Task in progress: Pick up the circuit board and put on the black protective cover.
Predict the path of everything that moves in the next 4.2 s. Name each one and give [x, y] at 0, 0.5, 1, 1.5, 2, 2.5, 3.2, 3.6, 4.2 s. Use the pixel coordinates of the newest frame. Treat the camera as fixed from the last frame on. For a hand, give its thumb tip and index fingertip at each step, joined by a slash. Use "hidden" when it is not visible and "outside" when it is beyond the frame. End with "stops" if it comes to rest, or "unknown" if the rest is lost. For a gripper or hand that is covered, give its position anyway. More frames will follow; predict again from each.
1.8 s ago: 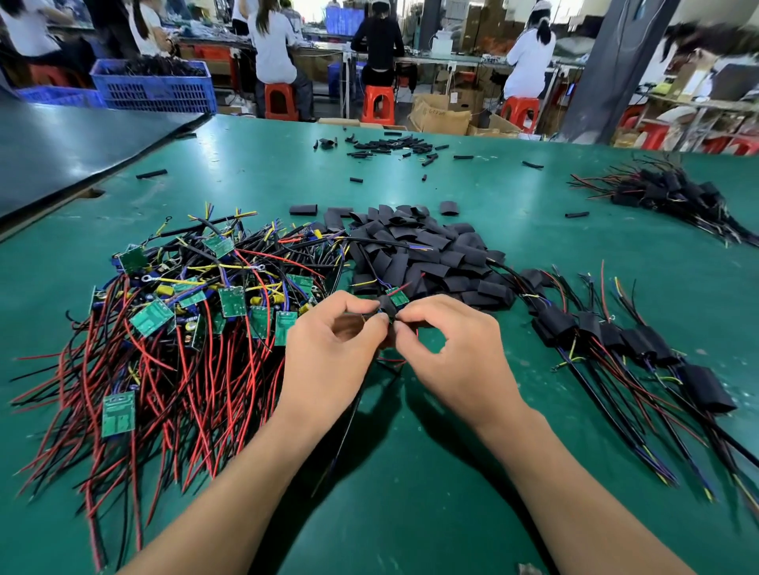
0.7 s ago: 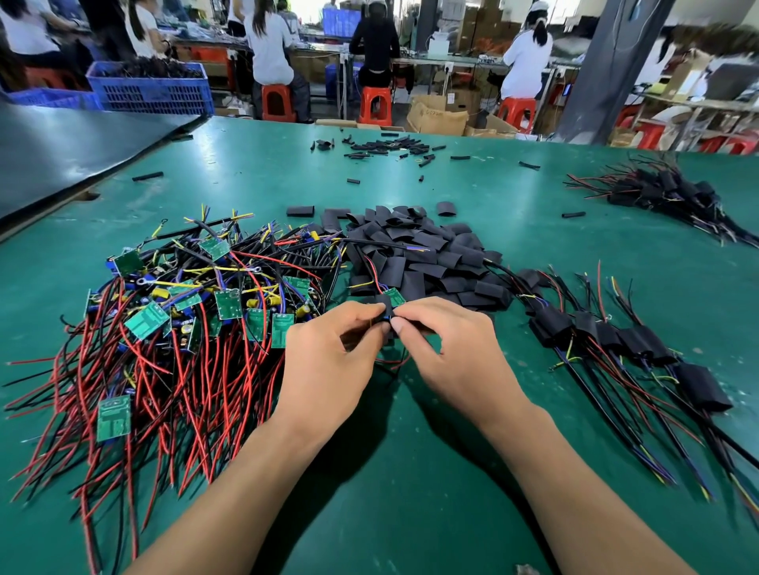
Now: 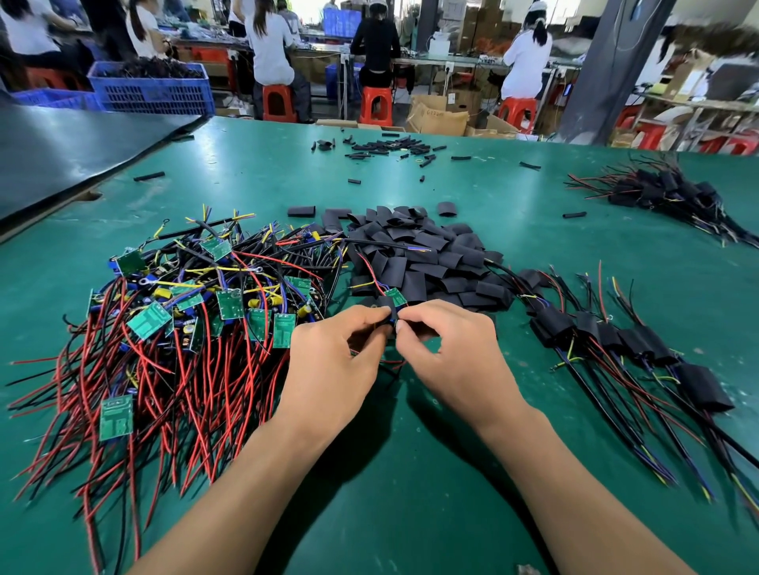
green circuit board with wires: [389, 317] [389, 315] [389, 314] [391, 313] [389, 311] [374, 304] [383, 308] [386, 315] [378, 305]
left hand: [379, 328]/[389, 308] [379, 326]/[388, 306] [379, 324]/[387, 305] [381, 325]/[390, 305] [384, 322]/[390, 304] [366, 310]/[370, 293] [377, 316]/[382, 298] [377, 324]/[387, 305] [372, 313]/[375, 298]
right hand: [403, 326]/[399, 323] [401, 323]/[395, 326] [401, 323]/[396, 330] [402, 324]/[401, 330] [401, 323]/[397, 324] [402, 331]/[400, 339] [394, 323]/[390, 318] [396, 331]/[404, 345] [402, 321]/[394, 325]

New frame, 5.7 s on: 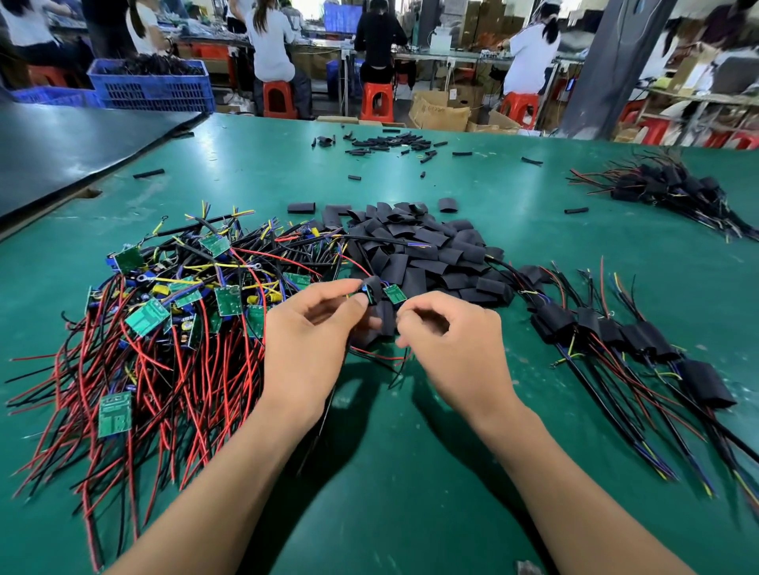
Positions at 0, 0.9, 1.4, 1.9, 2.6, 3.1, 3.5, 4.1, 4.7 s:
green circuit board with wires: [366, 294] [389, 300] [393, 302] [401, 309] [400, 307] [456, 263] [439, 278] [431, 299] [391, 304]
black protective sleeve: [372, 289] [393, 294] [396, 298] [402, 307] [403, 305] [458, 262] [443, 280] [438, 302] [398, 306]
left hand: [359, 299]/[362, 287] [386, 310]/[388, 291] [394, 312]/[390, 316] [405, 318]/[407, 343] [393, 311]/[399, 320] [376, 312]/[353, 244] [391, 285]/[418, 289] [375, 278]/[407, 291] [372, 285]/[367, 287]
right hand: [408, 319]/[400, 322] [396, 291]/[379, 293] [403, 288]/[398, 285] [409, 285]/[406, 307] [404, 283]/[395, 304] [467, 259]/[456, 256] [450, 283]/[446, 295] [443, 301]/[428, 301] [401, 297]/[402, 306]

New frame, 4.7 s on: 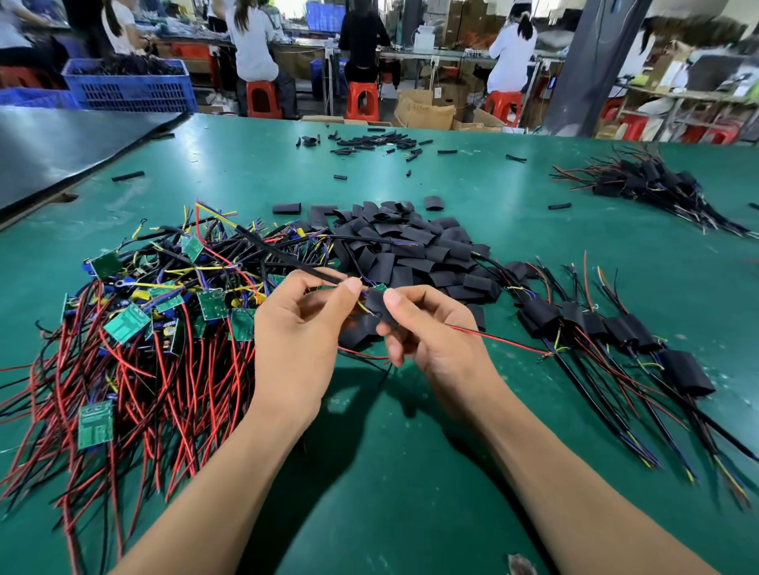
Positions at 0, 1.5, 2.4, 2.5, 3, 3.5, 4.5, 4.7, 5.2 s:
black protective sleeve: [383, 305] [562, 318] stops
green circuit board with wires: [379, 292] [379, 292] [397, 310] [397, 307] [422, 269] [396, 310] [344, 312] [341, 307] [343, 319]
left hand: [358, 284]/[353, 286] [392, 342]/[386, 347] [436, 373]/[443, 369] [437, 374]/[444, 369] [398, 348]/[406, 330] [388, 295]/[404, 287] [344, 290]/[342, 324] [338, 285]/[341, 315] [380, 316]/[375, 307]
right hand: [388, 295]/[389, 305] [546, 286]/[511, 291] [400, 322]/[406, 310] [404, 322]/[405, 313] [437, 290]/[430, 286] [412, 326]/[391, 323] [430, 302]/[405, 310] [486, 248]/[412, 283] [415, 292]/[405, 296]

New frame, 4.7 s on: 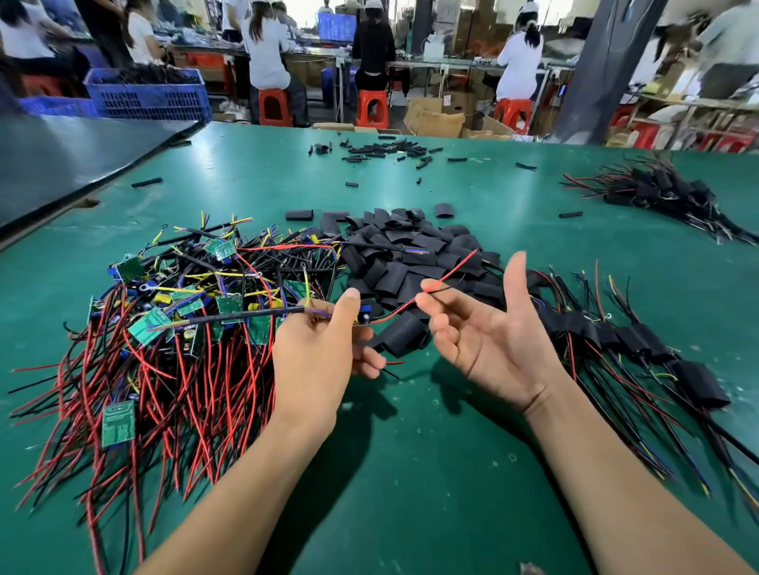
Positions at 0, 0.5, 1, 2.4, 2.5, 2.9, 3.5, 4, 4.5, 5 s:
green circuit board with wires: [356, 314] [357, 325] [351, 325] [330, 319] [325, 317] [336, 321] [323, 313] [321, 312] [322, 309] [337, 316]
black protective sleeve: hidden hidden hidden [403, 319] [411, 317] [427, 302] [455, 293] stops
left hand: [352, 292]/[354, 322] [392, 323]/[387, 314] [386, 327]/[379, 321] [351, 311]/[351, 305] [348, 309]/[346, 303] [361, 314]/[361, 307] [350, 301]/[349, 297] [346, 301]/[347, 298] [347, 302]/[349, 297] [362, 310]/[362, 305]
right hand: [497, 258]/[424, 291] [427, 300]/[417, 304] [433, 296]/[420, 295] [418, 320]/[418, 320] [430, 308]/[431, 311] [441, 299]/[445, 291] [448, 295]/[452, 279] [444, 294]/[446, 273] [441, 294]/[443, 272] [451, 292]/[451, 274]

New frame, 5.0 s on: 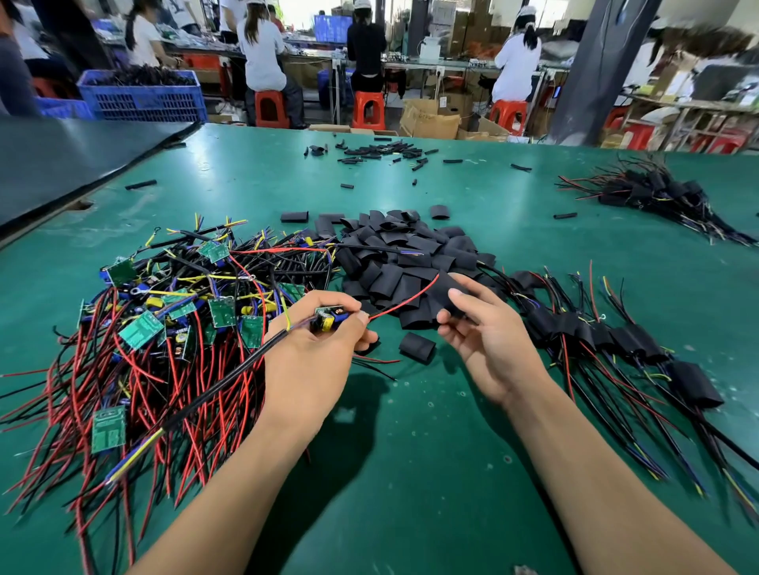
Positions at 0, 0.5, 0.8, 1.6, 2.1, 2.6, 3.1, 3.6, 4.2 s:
green circuit board with wires: [331, 319] [308, 309] [310, 311] [315, 312] [332, 318] [333, 320] [335, 322] [352, 334] [349, 330]
black protective sleeve: [447, 294] [455, 295] [457, 296] [450, 293] [450, 293] [457, 297] [456, 299] [425, 310] [405, 318]
left hand: [357, 312]/[356, 307] [341, 302]/[337, 298] [341, 304]/[342, 300] [346, 302]/[342, 301] [355, 314]/[356, 312] [356, 318]/[357, 315] [361, 316]/[362, 317] [383, 337]/[379, 331] [385, 328]/[378, 319]
right hand: [446, 294]/[446, 275] [453, 297]/[448, 277] [456, 298]/[449, 276] [450, 298]/[444, 276] [450, 294]/[446, 277] [457, 298]/[450, 275] [457, 298]/[449, 276] [427, 308]/[434, 267] [397, 318]/[403, 316]

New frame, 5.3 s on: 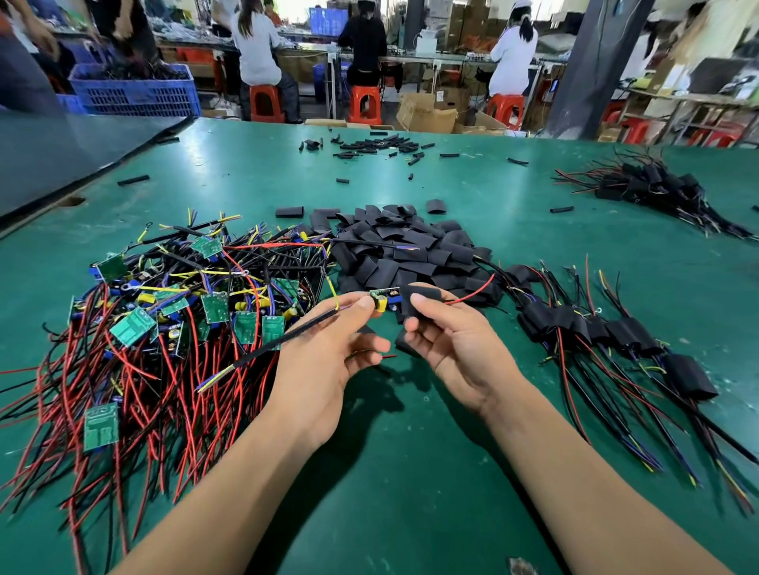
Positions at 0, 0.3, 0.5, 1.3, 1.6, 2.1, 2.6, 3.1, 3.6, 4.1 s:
black protective sleeve: [420, 301] [422, 304] [426, 307] [425, 297] [421, 298] [402, 306] [398, 307] [391, 311] [399, 311] [543, 294]
left hand: [371, 304]/[373, 302] [373, 315]/[379, 323] [377, 318]/[380, 326] [373, 312]/[377, 324] [374, 311]/[378, 323] [381, 313]/[387, 329] [378, 315]/[380, 325] [374, 320]/[371, 328] [375, 302]/[365, 315] [355, 291]/[370, 315]
right hand: [408, 298]/[409, 288] [411, 301]/[406, 284] [410, 302]/[411, 284] [421, 286]/[409, 293] [416, 287]/[405, 298] [398, 299]/[382, 306] [404, 295]/[383, 290] [400, 294]/[376, 295] [396, 305]/[381, 323] [548, 287]/[518, 286]

